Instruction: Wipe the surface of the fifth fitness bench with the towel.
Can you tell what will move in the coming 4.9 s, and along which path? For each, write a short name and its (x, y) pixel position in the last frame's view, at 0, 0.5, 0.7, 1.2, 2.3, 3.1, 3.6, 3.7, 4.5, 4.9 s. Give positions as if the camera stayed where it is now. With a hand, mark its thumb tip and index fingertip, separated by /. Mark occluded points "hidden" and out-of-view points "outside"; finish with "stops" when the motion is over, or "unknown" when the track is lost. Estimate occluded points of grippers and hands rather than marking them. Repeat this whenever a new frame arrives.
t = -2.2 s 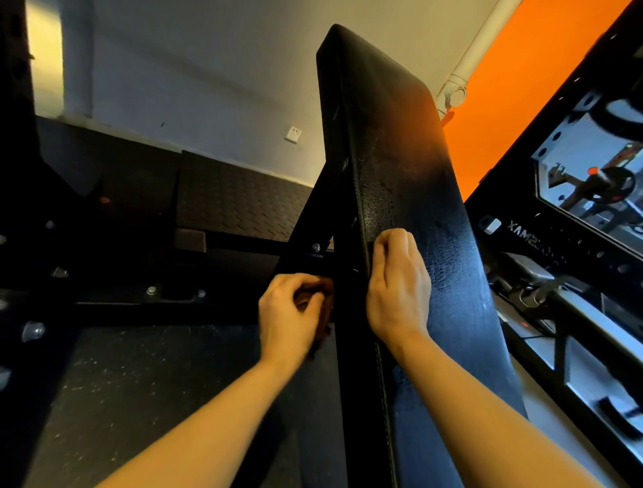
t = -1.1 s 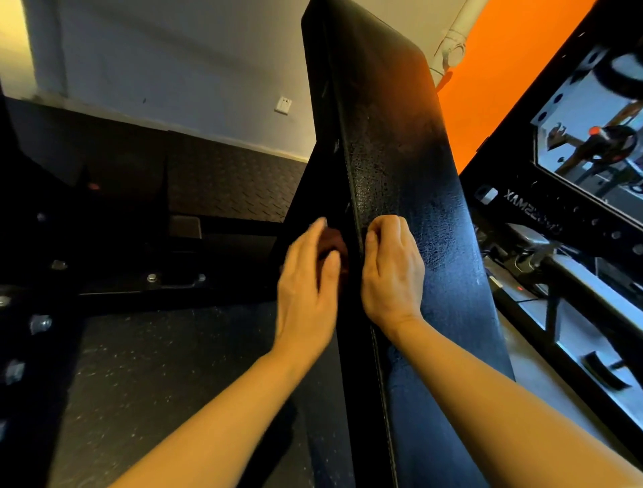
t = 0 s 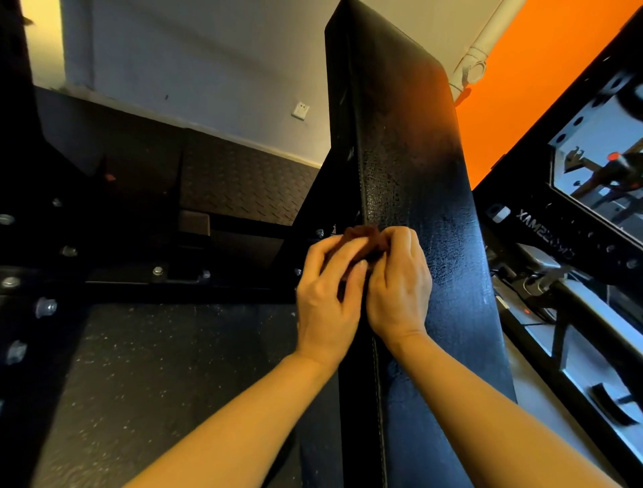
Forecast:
dark reddish-brown towel: (360, 247) (361, 221) (325, 220) (331, 204) (362, 191) (337, 255) (341, 244) (347, 239) (338, 144) (336, 150)
left hand: (357, 260)/(355, 236) (371, 239)/(373, 214) (331, 227)/(324, 204) (331, 217)/(333, 189) (363, 207)/(365, 165) (340, 261)/(340, 245) (336, 246)/(341, 230) (343, 244)/(350, 231) (339, 153)/(341, 134) (342, 151)/(344, 140)
right hand: (385, 245)/(378, 248) (382, 237)/(378, 252) (385, 241)/(377, 251) (385, 241)/(378, 250) (387, 242)/(379, 252) (395, 250)/(387, 242) (398, 213)/(393, 205) (391, 191)/(387, 181) (381, 160)/(379, 156) (380, 160)/(379, 154)

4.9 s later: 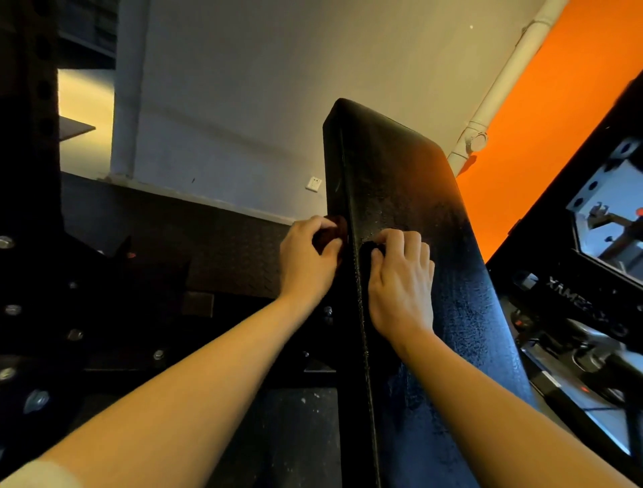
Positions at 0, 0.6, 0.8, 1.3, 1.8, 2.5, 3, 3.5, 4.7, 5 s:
dark reddish-brown towel: (331, 236) (338, 233) (334, 240) (341, 225) (333, 233) (321, 226) (329, 224) (324, 173) (314, 134) (321, 126)
left hand: (337, 237)/(338, 226) (348, 233)/(346, 226) (345, 236)/(342, 230) (334, 217)/(339, 203) (338, 238)/(337, 223) (326, 219)/(318, 204) (333, 213)/(330, 196) (329, 170)/(328, 159) (314, 127)/(303, 115) (326, 130)/(332, 116)
right hand: (376, 247)/(376, 239) (376, 248)/(374, 241) (376, 248)/(375, 240) (377, 246)/(374, 239) (373, 246)/(371, 240) (375, 247)/(373, 240) (357, 197)/(367, 176) (353, 190)/(359, 160) (349, 187)/(354, 155) (350, 182)/(354, 154)

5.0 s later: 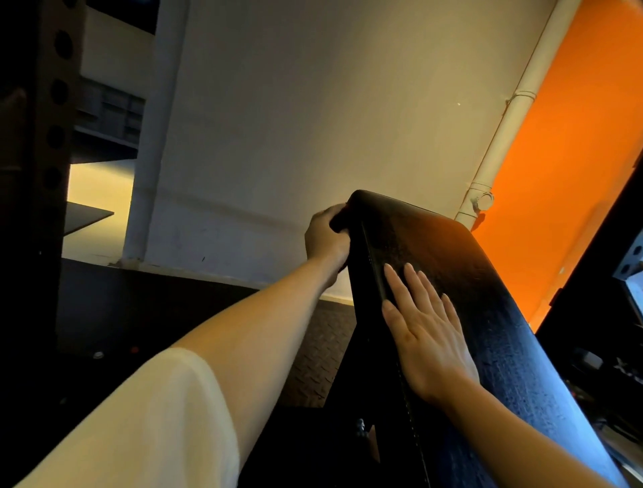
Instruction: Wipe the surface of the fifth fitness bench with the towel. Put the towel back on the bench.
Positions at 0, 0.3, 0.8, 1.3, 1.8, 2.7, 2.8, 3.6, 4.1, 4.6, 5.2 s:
dark reddish-brown towel: (341, 221) (336, 212) (354, 327) (354, 362) (358, 389) outside outside outside hidden hidden hidden
left hand: (346, 225)/(352, 210) (335, 211)/(339, 192) (365, 320)/(367, 285) (357, 349)/(360, 320) (366, 378)/(367, 349) outside outside outside unknown
right hand: (388, 297)/(386, 258) (386, 298)/(386, 259) (386, 299)/(390, 260) (450, 413)/(444, 346) (441, 437)/(436, 370) outside outside outside outside unknown

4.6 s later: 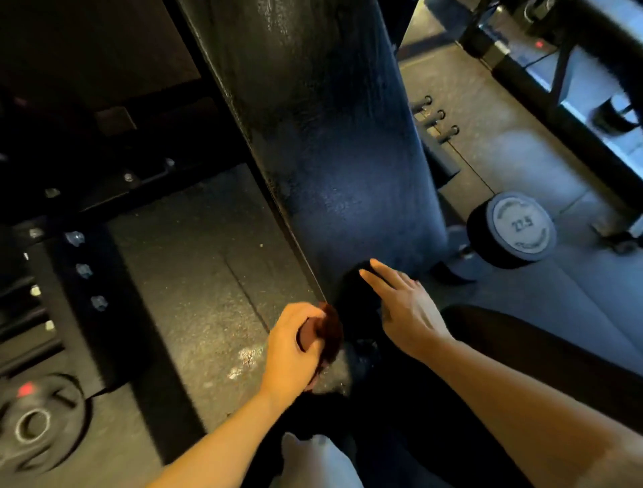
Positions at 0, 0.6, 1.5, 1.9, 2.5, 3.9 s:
dark reddish-brown towel: (321, 335) (357, 306) hidden hidden hidden outside
left hand: (315, 343)/(328, 317) (346, 315)/(359, 290) unknown
right hand: (389, 312)/(363, 271) (390, 350)/(388, 327) unknown

